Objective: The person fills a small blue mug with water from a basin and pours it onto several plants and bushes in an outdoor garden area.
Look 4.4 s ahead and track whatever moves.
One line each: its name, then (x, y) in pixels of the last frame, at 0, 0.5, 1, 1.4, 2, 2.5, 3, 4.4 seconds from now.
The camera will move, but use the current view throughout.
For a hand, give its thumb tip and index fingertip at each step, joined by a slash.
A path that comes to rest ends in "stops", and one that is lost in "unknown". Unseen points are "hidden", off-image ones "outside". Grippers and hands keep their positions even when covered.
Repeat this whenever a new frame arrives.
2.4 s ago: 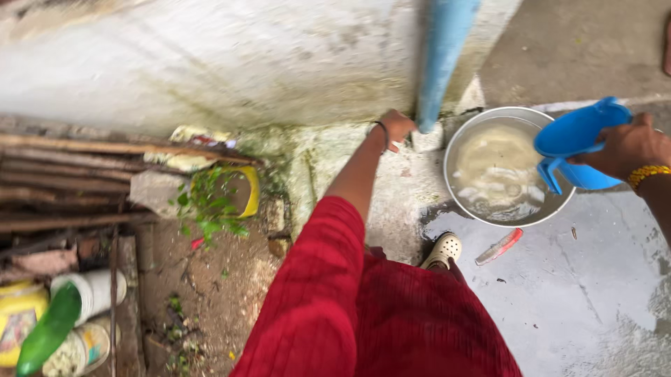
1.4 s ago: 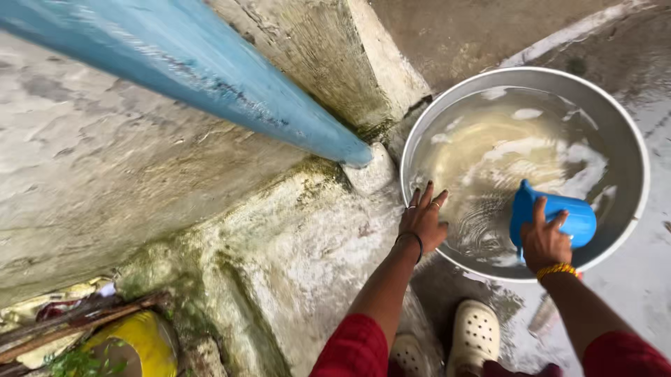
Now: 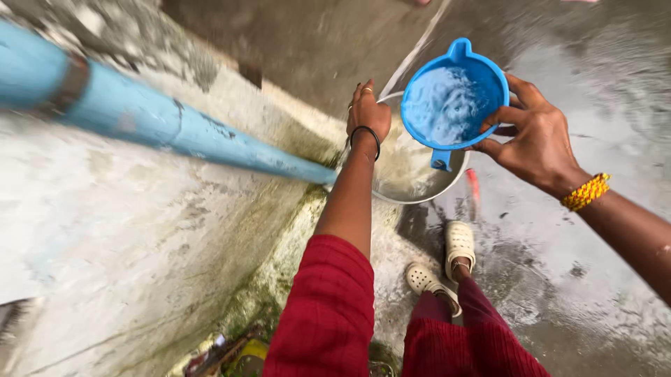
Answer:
small blue plastic mug: (455, 105) outside outside hidden hidden hidden hidden hidden
left hand: (378, 105)/(369, 81) (565, 96)/(555, 58) outside outside outside unknown
right hand: (471, 146)/(485, 128) outside outside unknown

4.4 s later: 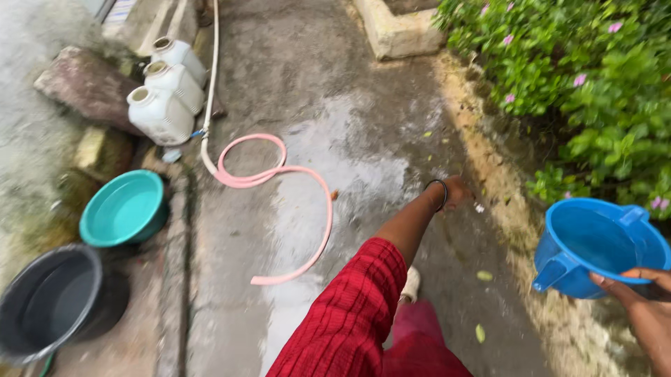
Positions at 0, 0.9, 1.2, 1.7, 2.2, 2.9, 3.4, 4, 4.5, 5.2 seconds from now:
small blue plastic mug: (598, 248) (557, 18) (591, 30) outside outside outside outside outside outside outside
left hand: (472, 199)/(470, 200) (493, 52)/(500, 48) (504, 16)/(509, 13) outside outside outside outside outside outside outside
right hand: (601, 278)/(620, 286) (553, 33)/(567, 31) (583, 45)/(596, 50) outside outside outside outside outside outside outside

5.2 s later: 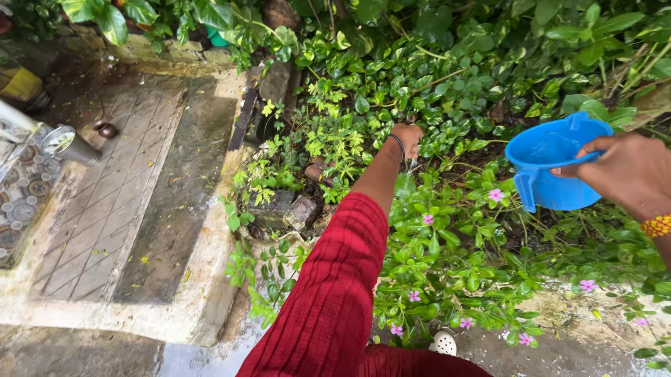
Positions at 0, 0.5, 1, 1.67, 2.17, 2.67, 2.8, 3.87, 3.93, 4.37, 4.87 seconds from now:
small blue plastic mug: (559, 162) (473, 111) (536, 183) (518, 148) outside outside outside outside outside outside outside
left hand: (422, 132)/(417, 134) (420, 95)/(419, 100) (411, 128)/(408, 130) (441, 98)/(441, 103) (506, 138)/(503, 136) outside outside outside outside outside outside
right hand: (552, 174)/(581, 163) (479, 125)/(505, 111) (526, 183)/(550, 173) (524, 169)/(551, 158) outside outside outside outside outside outside outside

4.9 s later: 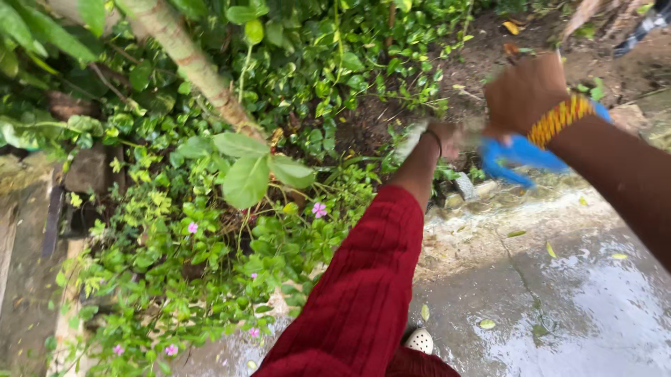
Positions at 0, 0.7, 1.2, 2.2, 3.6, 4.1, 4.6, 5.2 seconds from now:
small blue plastic mug: (535, 149) (568, 211) (527, 164) (492, 209) hidden hidden hidden hidden
left hand: (465, 125)/(462, 126) (418, 114)/(417, 113) (389, 101)/(393, 96) (442, 166)/(440, 163) unknown
right hand: (482, 137)/(516, 120) (558, 206)/(578, 192) (510, 160)/(563, 150) (479, 230)/(531, 227) unknown

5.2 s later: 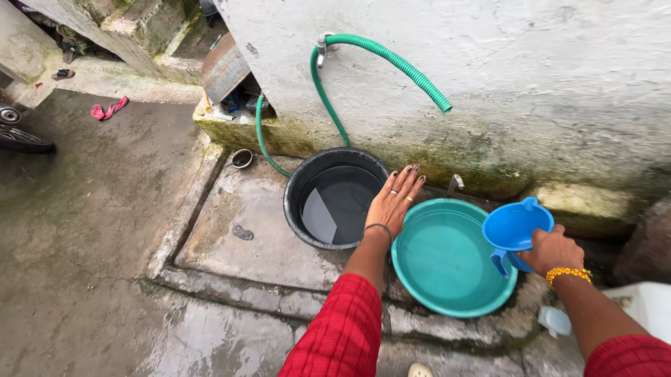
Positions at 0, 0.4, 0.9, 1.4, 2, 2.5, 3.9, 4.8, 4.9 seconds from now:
small blue plastic mug: (517, 235) (493, 246) (477, 276) (445, 282) (441, 258) (535, 199) hidden hidden hidden
left hand: (400, 208)/(421, 177) (404, 215)/(422, 197) (414, 249)/(431, 235) (400, 254)/(413, 237) (408, 243)/(424, 225) (457, 184)/(472, 148) unknown
right hand: (515, 253)/(537, 239) (494, 264)/(508, 252) (474, 286)/(477, 279) (444, 293)/(443, 285) (442, 277)/(448, 275) (538, 233)/(551, 228) unknown

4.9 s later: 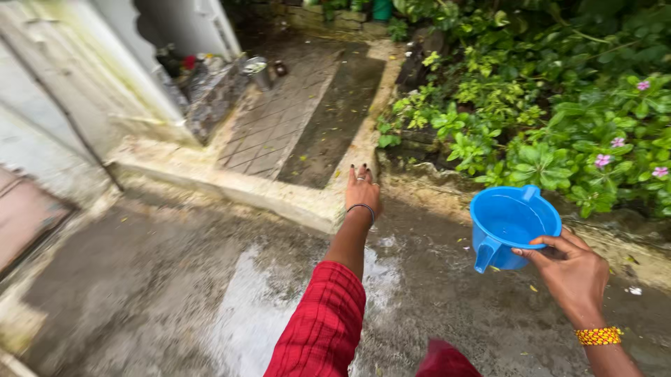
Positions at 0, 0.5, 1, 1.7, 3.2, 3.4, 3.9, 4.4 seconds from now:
small blue plastic mug: (513, 227) (543, 138) (584, 97) (584, 47) outside outside outside outside
left hand: (375, 199)/(370, 189) (453, 128)/(448, 120) (486, 89)/(485, 83) (585, 62)/(587, 64) outside outside outside outside
right hand: (524, 251)/(537, 246) (552, 158)/(566, 149) (585, 112)/(596, 113) (588, 54)/(605, 54) (601, 37)/(593, 27) (623, 23)/(614, 13) (631, 48)/(627, 33) (654, 42)/(651, 25)

